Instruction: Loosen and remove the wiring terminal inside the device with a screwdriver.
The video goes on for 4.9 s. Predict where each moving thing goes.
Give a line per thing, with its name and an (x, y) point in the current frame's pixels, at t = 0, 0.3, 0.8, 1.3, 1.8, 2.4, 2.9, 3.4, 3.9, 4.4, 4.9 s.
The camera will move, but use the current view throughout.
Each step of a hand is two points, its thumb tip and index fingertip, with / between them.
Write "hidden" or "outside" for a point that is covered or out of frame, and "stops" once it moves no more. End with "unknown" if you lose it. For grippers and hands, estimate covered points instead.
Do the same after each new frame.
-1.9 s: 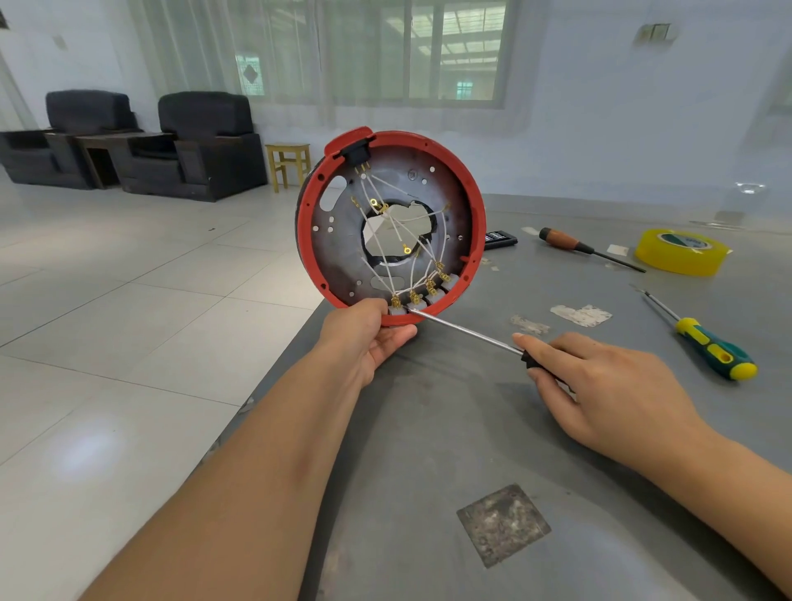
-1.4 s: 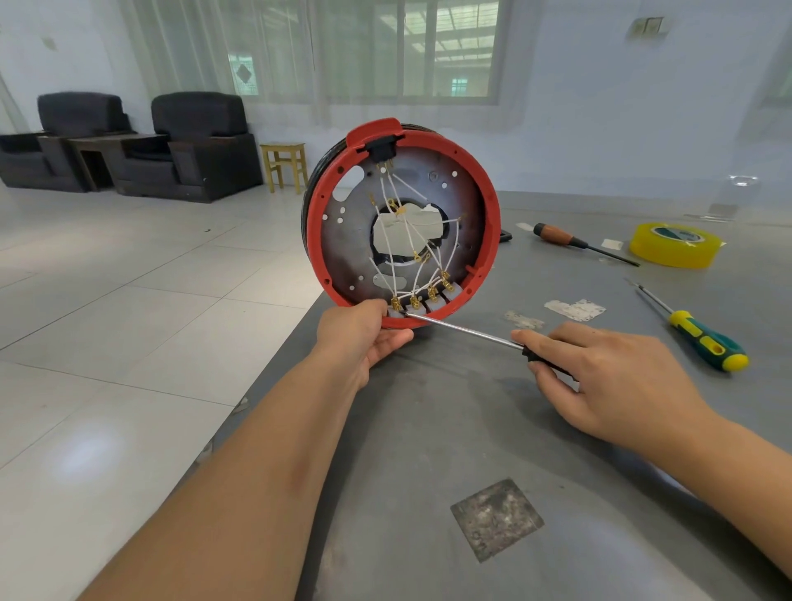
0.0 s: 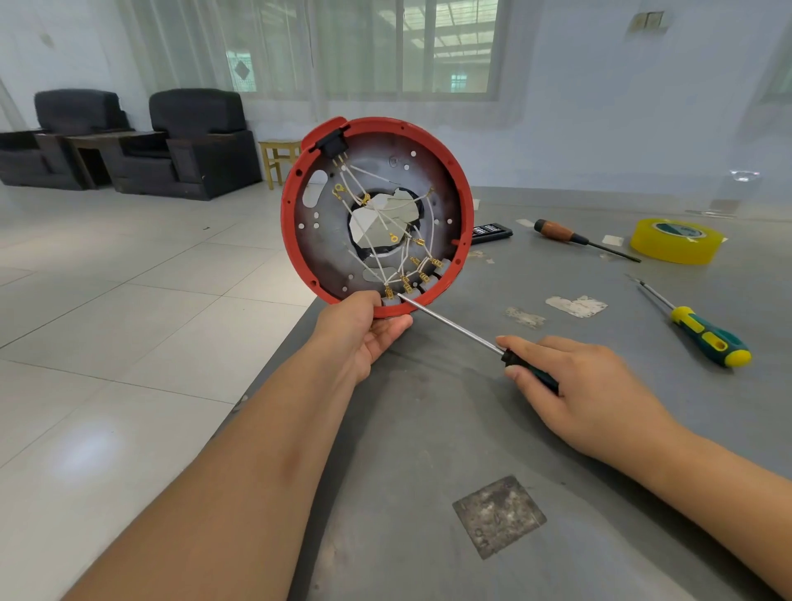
round red and black appliance base: (377, 217) (377, 219) (398, 225) (394, 225) (386, 223) (370, 223) (375, 224) (396, 230) (427, 242) (455, 258) (475, 317)
screwdriver with teal and black handle: (507, 356) (518, 352) (515, 350) (527, 348) (522, 348) (506, 356) (512, 354) (621, 314) (613, 317) (629, 324) (629, 324)
white wire with a row of brass terminals: (418, 258) (417, 258) (430, 270) (425, 270) (420, 263) (408, 257) (413, 260) (427, 268) (457, 268) (474, 288) (489, 307)
left hand: (380, 302)/(385, 305) (380, 301)/(387, 305) (390, 310)/(395, 313) (388, 307)/(392, 311) (384, 305)/(391, 309) (378, 303)/(388, 309) (381, 302)/(393, 311) (392, 300)/(399, 308) (417, 296)/(421, 312) (415, 286)/(419, 327) (439, 295)/(422, 301)
right hand: (514, 368)/(496, 337) (527, 366)/(504, 335) (528, 362)/(503, 333) (537, 356)/(516, 333) (530, 360)/(509, 332) (519, 369)/(494, 339) (519, 366)/(497, 332) (636, 328)/(630, 321) (602, 333)/(622, 289) (488, 340)/(498, 298) (508, 353)/(505, 311)

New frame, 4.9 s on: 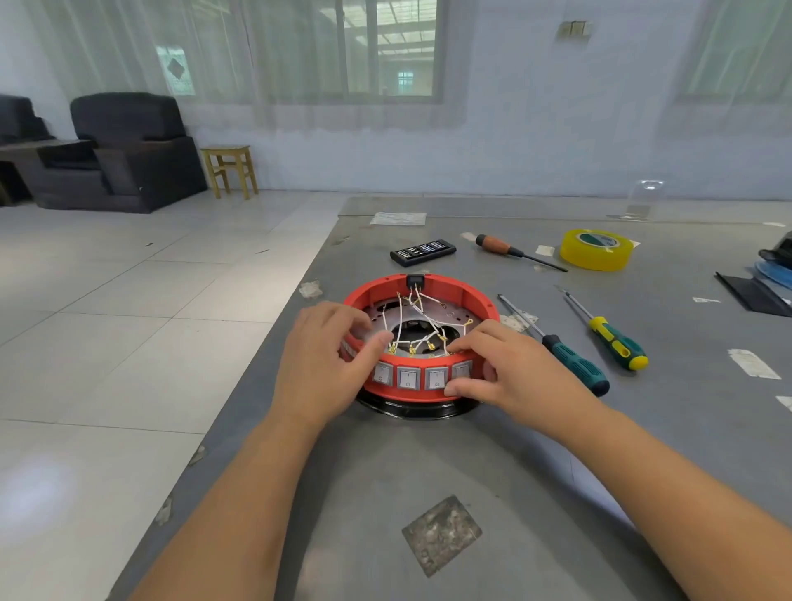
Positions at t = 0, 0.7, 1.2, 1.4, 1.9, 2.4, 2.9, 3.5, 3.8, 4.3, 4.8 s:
white wire with a row of brass terminals: (428, 341) (408, 338) (396, 337) (396, 329) (389, 328) (417, 320) (443, 306) (464, 289) (469, 291) (471, 287) (467, 293)
left hand: (382, 334)/(368, 338) (379, 362)/(380, 337) (381, 362)/(378, 341) (380, 362)/(380, 340) (378, 331)/(390, 346) (356, 332)/(377, 343) (392, 308)/(401, 315) (415, 289)/(420, 291) (446, 307)/(443, 306) (435, 295)/(444, 300) (439, 300)/(445, 307)
right hand: (445, 384)/(443, 341) (403, 329)/(397, 329) (402, 334)/(400, 337) (405, 326)/(399, 327) (390, 330)/(391, 306) (436, 317)/(424, 311) (437, 298)/(435, 310) (460, 291)/(455, 299) (462, 293)/(456, 301) (461, 293)/(453, 295) (455, 301)/(452, 305)

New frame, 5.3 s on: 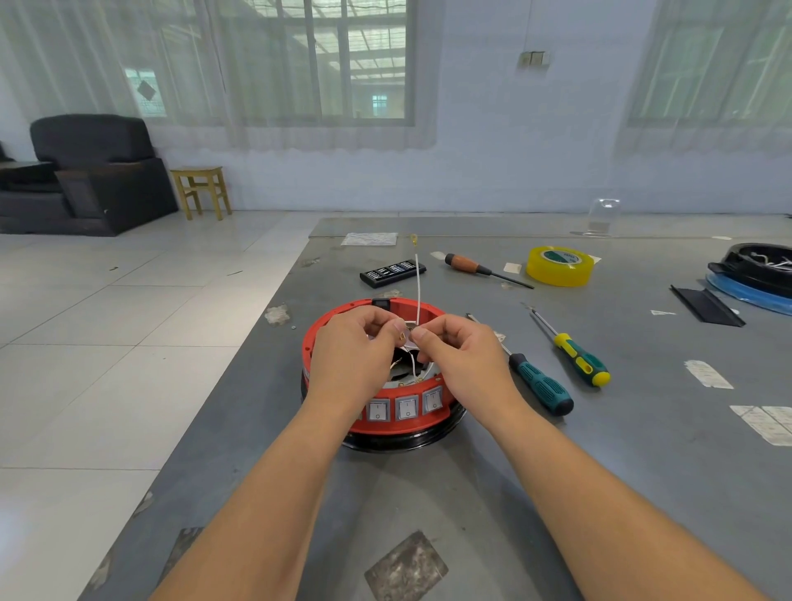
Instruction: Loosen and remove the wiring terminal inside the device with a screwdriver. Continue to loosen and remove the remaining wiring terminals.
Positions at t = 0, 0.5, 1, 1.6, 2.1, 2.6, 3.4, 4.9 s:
round red and black appliance base: (390, 374) (390, 374) (390, 374) (390, 374) (390, 374) (390, 374) (384, 370) (360, 286)
white wire with a row of brass terminals: (416, 325) (419, 322) (533, 287) (503, 301) (504, 291) (504, 304) stops
left hand: (398, 317)/(404, 326) (401, 321)/(407, 327) (495, 351)/(481, 326) (488, 362)/(480, 329) (488, 357)/(482, 332) (490, 345)/(479, 321) (332, 355)/(325, 370) (375, 354)/(353, 344)
right hand: (415, 326)/(412, 337) (418, 323)/(416, 333) (533, 292)/(531, 306) (515, 301)/(522, 298) (503, 317)/(487, 305) (499, 307)/(479, 290) (454, 347)/(448, 372) (467, 354)/(470, 336)

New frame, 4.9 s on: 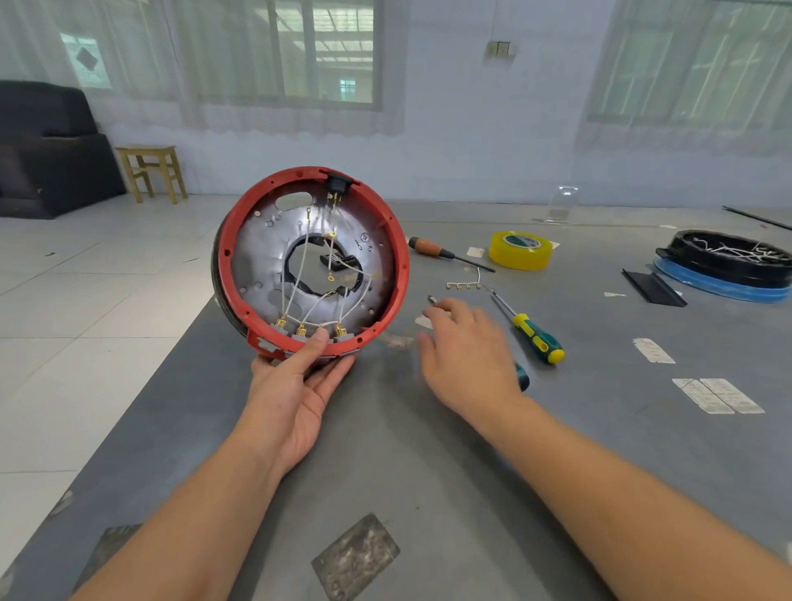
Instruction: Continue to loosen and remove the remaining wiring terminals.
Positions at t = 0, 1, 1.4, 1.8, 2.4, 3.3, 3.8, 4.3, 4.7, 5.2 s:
round red and black appliance base: (312, 263) (300, 261) (302, 260) (317, 260) (333, 264) (328, 265) (311, 264) (306, 262) stops
screwdriver with teal and black handle: (485, 348) (434, 334) (443, 357) (442, 361) (447, 360) (443, 358) (440, 356) (437, 352) stops
left hand: (327, 333)/(307, 325) (308, 335)/(281, 320) (302, 340)/(287, 323) (302, 347)/(287, 322) (307, 357)/(293, 324) (305, 354)/(296, 329) (297, 349)/(291, 331) (295, 346)/(288, 333) stops
right hand: (426, 334)/(429, 316) (439, 342)/(441, 330) (450, 367)/(448, 357) (447, 369)/(442, 352) (451, 362)/(450, 365) (451, 368)/(445, 355) (447, 369)/(440, 352) (446, 368)/(441, 344) (446, 371)/(441, 348) (447, 367)/(445, 342)

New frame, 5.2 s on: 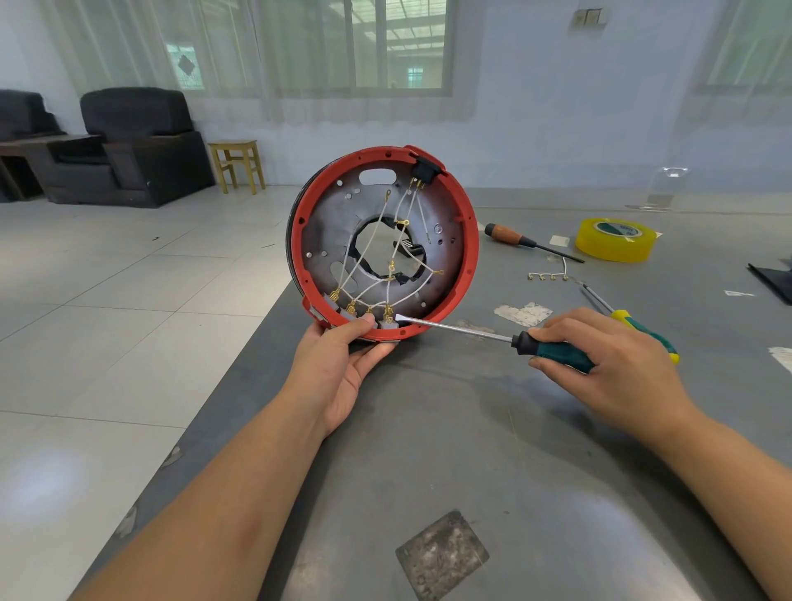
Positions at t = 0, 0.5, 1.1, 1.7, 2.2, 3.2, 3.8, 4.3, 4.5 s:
round red and black appliance base: (384, 244) (388, 245) (399, 254) (392, 250) (392, 250) (384, 248) stops
screwdriver with teal and black handle: (522, 343) (527, 352) (519, 358) (514, 360) (508, 362) (507, 354) (504, 362) (506, 356) (505, 354)
left hand: (374, 325)/(367, 315) (371, 319)/(349, 299) (372, 333)/(341, 306) (362, 330)/(353, 322) (362, 334)/(349, 316) (360, 331)/(351, 322) stops
right hand: (539, 363)/(536, 336) (537, 368)/(536, 350) (528, 371)/(528, 357) (526, 368)/(522, 360) (518, 359)/(514, 365) (521, 367)/(514, 345) (522, 373)/(512, 361) (521, 370)/(512, 348) (523, 368)/(515, 342)

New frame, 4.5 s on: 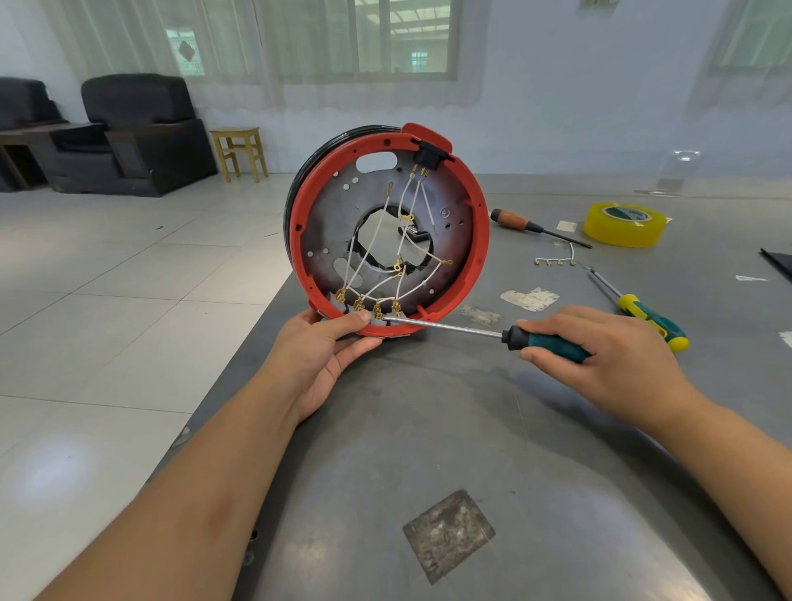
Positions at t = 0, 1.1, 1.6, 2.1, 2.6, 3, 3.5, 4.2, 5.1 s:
round red and black appliance base: (387, 230) (387, 233) (364, 228) (336, 220) (345, 221) (355, 223) (377, 230) (413, 238) (408, 241)
screwdriver with teal and black handle: (512, 337) (513, 336) (497, 342) (478, 344) (482, 343) (550, 296) (554, 326) stops
left hand: (367, 318)/(358, 311) (368, 323)/(354, 309) (357, 316)/(351, 307) (348, 308)/(346, 302) (353, 312)/(349, 304) (356, 307)/(351, 301) (363, 304)/(362, 302) (386, 307)/(351, 286) (379, 295)/(358, 298)
right hand: (530, 350)/(522, 325) (531, 346)/(520, 324) (512, 355)/(508, 338) (491, 359)/(491, 346) (498, 358)/(493, 345) (562, 305)/(563, 293) (558, 331)/(569, 327) (434, 303)/(426, 310) (438, 308)/(434, 309)

